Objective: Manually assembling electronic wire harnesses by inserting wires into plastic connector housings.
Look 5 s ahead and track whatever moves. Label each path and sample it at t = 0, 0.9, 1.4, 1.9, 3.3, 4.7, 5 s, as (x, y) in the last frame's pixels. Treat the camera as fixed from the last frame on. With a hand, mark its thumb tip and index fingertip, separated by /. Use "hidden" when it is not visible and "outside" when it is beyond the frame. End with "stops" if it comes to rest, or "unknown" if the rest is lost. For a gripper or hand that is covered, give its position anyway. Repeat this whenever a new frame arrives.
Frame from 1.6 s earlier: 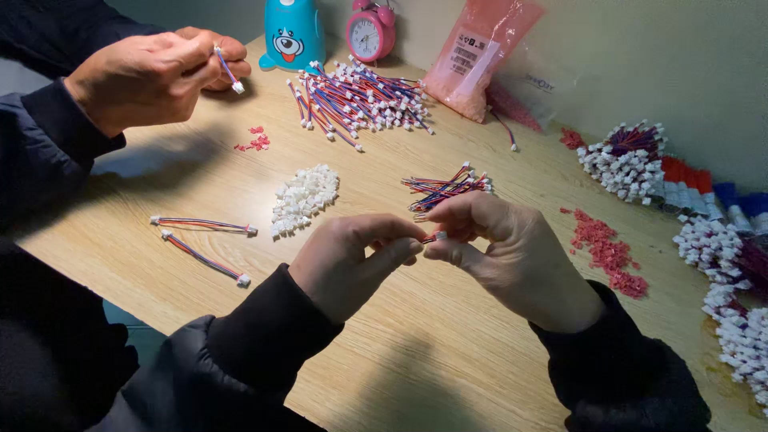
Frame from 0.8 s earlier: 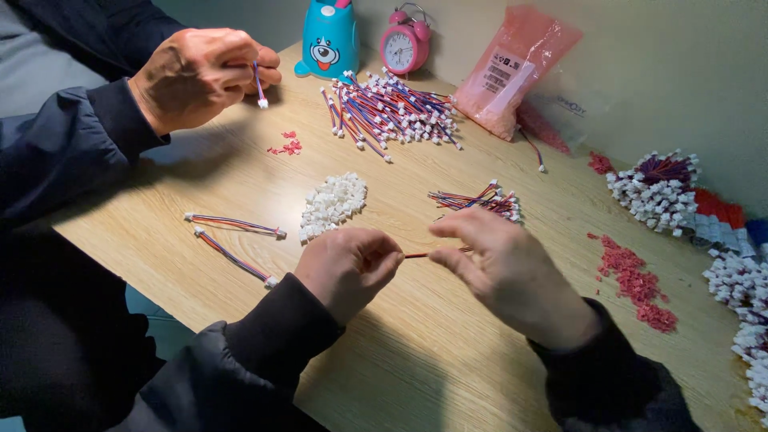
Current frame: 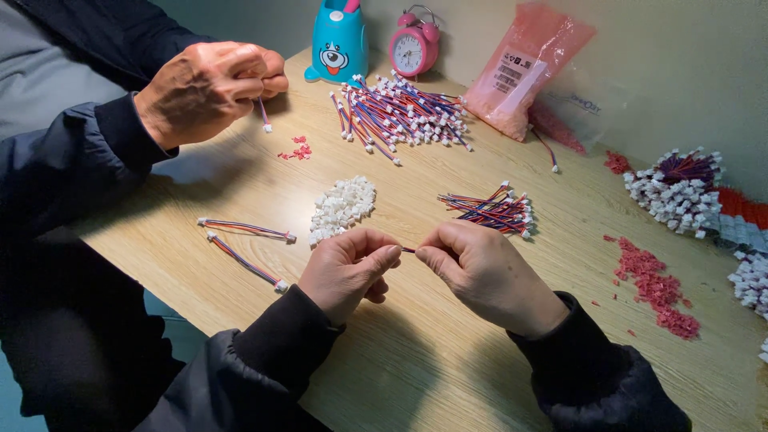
red, blue and black wire harness: (414, 251) (377, 292) (397, 273) (394, 274) (413, 265) stops
left hand: (401, 249)/(399, 248) (364, 290)/(365, 294) (320, 239)/(328, 234) (344, 229)/(339, 235) (382, 250)/(376, 256) (394, 256)/(403, 252) (396, 256)/(405, 252)
right hand: (418, 252)/(421, 258) (382, 290)/(388, 299) (400, 277)/(400, 279) (400, 277)/(398, 281) (416, 270)/(416, 271) (418, 266)/(423, 269) (417, 266)/(425, 271)

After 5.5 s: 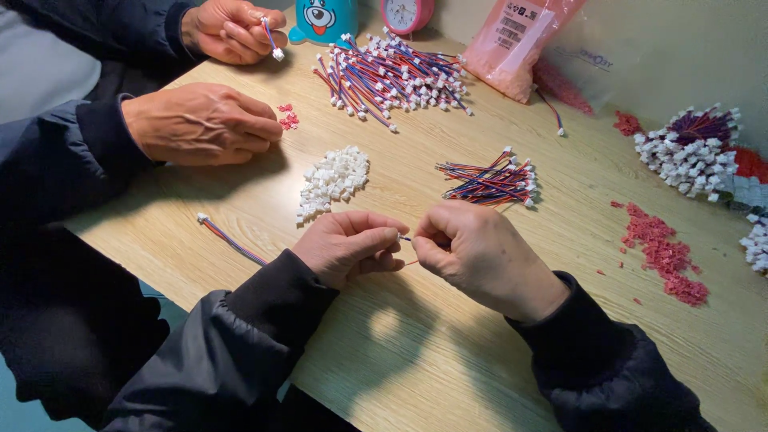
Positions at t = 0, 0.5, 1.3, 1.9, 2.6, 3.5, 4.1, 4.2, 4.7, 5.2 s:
red, blue and black wire harness: (410, 241) (413, 240) (408, 236) (406, 236) (404, 233) (407, 227) (407, 227) (409, 228) (409, 215) (220, 195)
small white connector housing: (397, 236) (404, 238) (401, 230) (400, 229) (400, 226) (394, 226) (394, 225) (396, 225) (377, 214) (174, 209)
left hand: (396, 235)/(403, 228) (396, 238)/(402, 230) (395, 229)/(397, 225) (396, 228)/(397, 227) (395, 228)/(395, 227) (390, 223)/(395, 229) (389, 223)/(392, 231) (392, 223)/(393, 230) (367, 215)/(369, 216) (166, 210)/(167, 206)
right hand: (414, 242)/(426, 249) (416, 243)/(427, 249) (411, 236)/(421, 245) (408, 235)/(411, 238) (407, 232)/(409, 234) (408, 228)/(419, 232) (406, 227)/(418, 233) (406, 229)/(416, 235) (405, 218)/(414, 209) (523, 205)/(531, 205)

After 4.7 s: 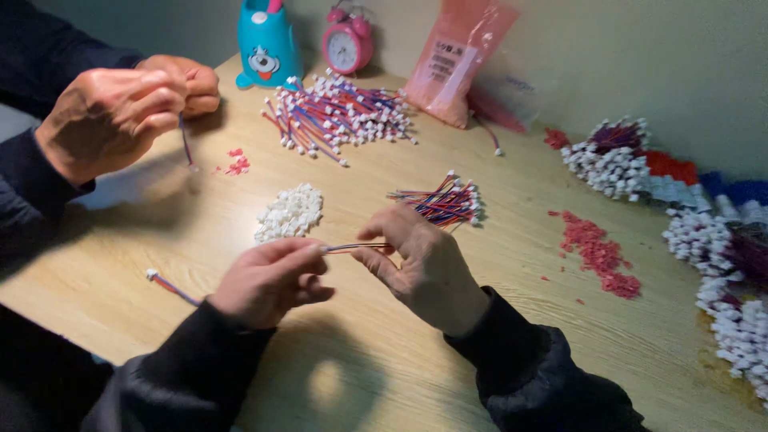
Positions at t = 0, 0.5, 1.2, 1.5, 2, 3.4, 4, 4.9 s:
red, blue and black wire harness: (358, 246) (171, 244) (178, 212) (183, 205) (173, 226) (171, 230) (171, 230) hidden
red, blue and black wire harness: hidden hidden (433, 179) (409, 194) (416, 199) (392, 260) (362, 262) (370, 257)
wire harness with two white plugs: (184, 295) (184, 295) (184, 295) (184, 295) (166, 284) (175, 238) stops
small white connector housing: (324, 250) (120, 265) hidden hidden hidden (112, 251) hidden hidden
left hand: (320, 250)/(323, 250) (113, 267)/(114, 262) (184, 260)/(181, 250) (206, 248)/(179, 190) (170, 268)/(158, 229) (363, 269)/(365, 269) (352, 266)/(357, 265) (342, 261)/(351, 266)
right hand: (350, 250)/(358, 241) (468, 223)/(476, 221) (481, 197)/(481, 192) (466, 208)/(472, 195) (475, 216)/(474, 207) (416, 262)/(415, 249) (366, 263)/(375, 268) (368, 255)/(365, 255)

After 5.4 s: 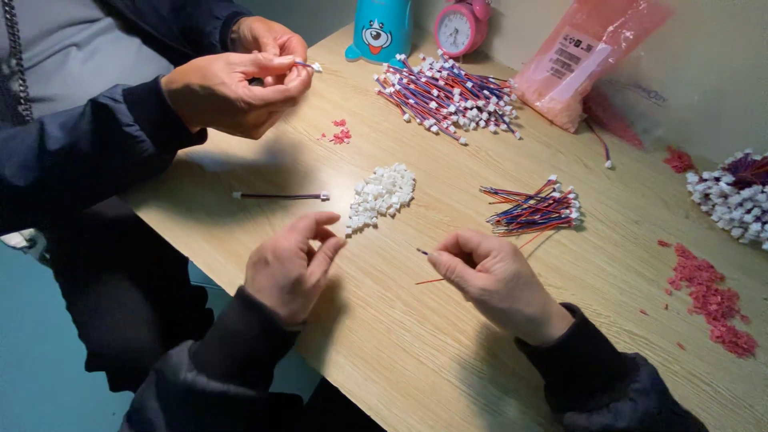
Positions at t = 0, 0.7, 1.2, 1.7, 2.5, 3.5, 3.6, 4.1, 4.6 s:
red, blue and black wire harness: (433, 259) (410, 222) (427, 213) (418, 209) (425, 202) (426, 198) (425, 197) (426, 205) (428, 204)
small white connector housing: hidden (352, 221) (414, 212) (412, 215) (407, 210) (418, 211) (418, 210) (418, 216) (416, 217)
left hand: (340, 237)/(336, 217) (355, 229)/(345, 232) (413, 218)/(419, 217) (409, 214)/(420, 222) (401, 211)/(418, 217) (415, 214)/(426, 217) (415, 212)/(426, 216) (412, 209)/(420, 218) (412, 210)/(421, 221)
right hand: (434, 258)/(434, 266) (418, 237)/(416, 242) (429, 234)/(426, 237) (427, 232)/(426, 237) (427, 227)/(427, 233) (425, 220)/(425, 233) (423, 217)/(424, 230) (424, 218)/(422, 214) (429, 226)/(437, 228)

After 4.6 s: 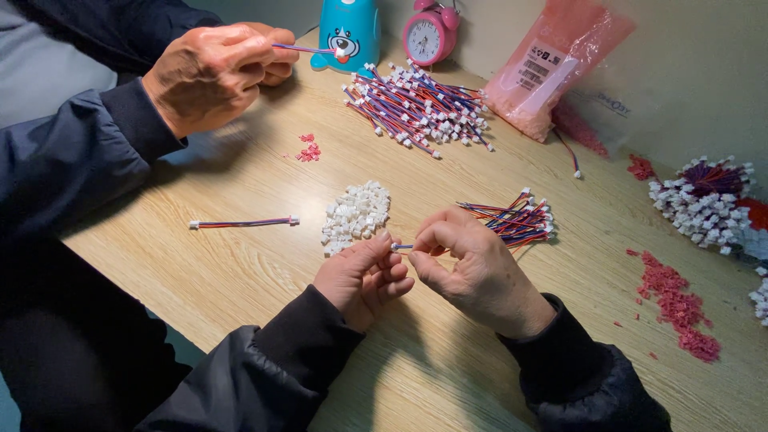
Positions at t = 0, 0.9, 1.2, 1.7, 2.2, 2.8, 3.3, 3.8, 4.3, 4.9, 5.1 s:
red, blue and black wire harness: (410, 247) (421, 249) (423, 251) (431, 213) (263, 214) (270, 234) stops
red, blue and black wire harness: hidden hidden hidden hidden hidden hidden (522, 192) (509, 243) (442, 253) (416, 248) (411, 251)
small white connector housing: (395, 246) (396, 247) (392, 246) (330, 207) hidden hidden (217, 246) stops
left hand: (390, 235)/(399, 244) (392, 239)/(400, 248) (387, 238)/(392, 248) (324, 195)/(326, 200) (205, 219)/(206, 221) (285, 241)/(283, 223) (444, 291)/(454, 273) (497, 251)/(497, 242) (400, 262)/(404, 261) (399, 253)/(398, 244) (400, 251)/(397, 249)
right hand: (410, 256)/(418, 258) (413, 255)/(424, 263) (408, 250)/(416, 260) (462, 212)/(459, 202) (534, 231)/(531, 226) (533, 236)/(536, 235) (556, 220)/(552, 215) (520, 250)/(504, 244) (488, 251)/(479, 247) (430, 247)/(434, 256) (424, 251)/(430, 259)

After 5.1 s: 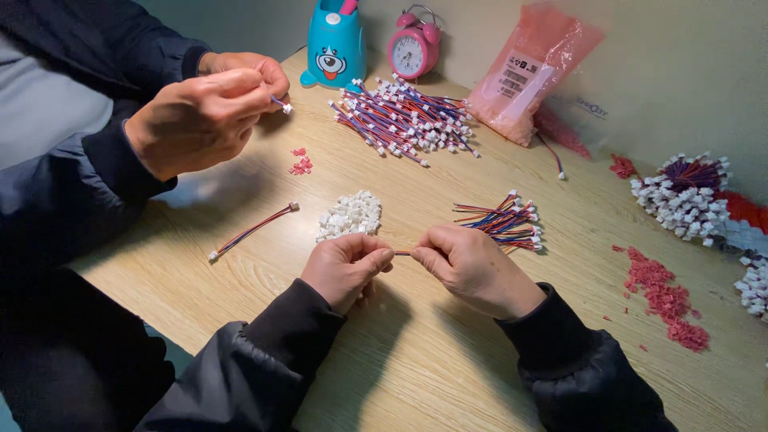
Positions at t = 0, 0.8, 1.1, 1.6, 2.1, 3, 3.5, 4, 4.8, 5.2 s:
red, blue and black wire harness: (403, 253) (399, 258) (404, 261) (398, 273) (396, 274) (400, 271) (410, 256) stops
left hand: (392, 254)/(390, 253) (393, 252)/(397, 253) (303, 225)/(303, 214) (342, 268)/(335, 247) (366, 240)/(361, 246) (370, 235)/(368, 234) (393, 239)/(396, 238) (393, 239)/(397, 239) (396, 241)/(399, 237) (399, 245)/(401, 241)
right hand: (415, 252)/(421, 259) (405, 256)/(401, 263) (406, 259)/(405, 266) (401, 272)/(402, 279) (400, 273)/(401, 279) (404, 268)/(402, 275) (415, 260)/(415, 267) (418, 257)/(418, 261) (418, 253)/(420, 264) (414, 251)/(421, 263)

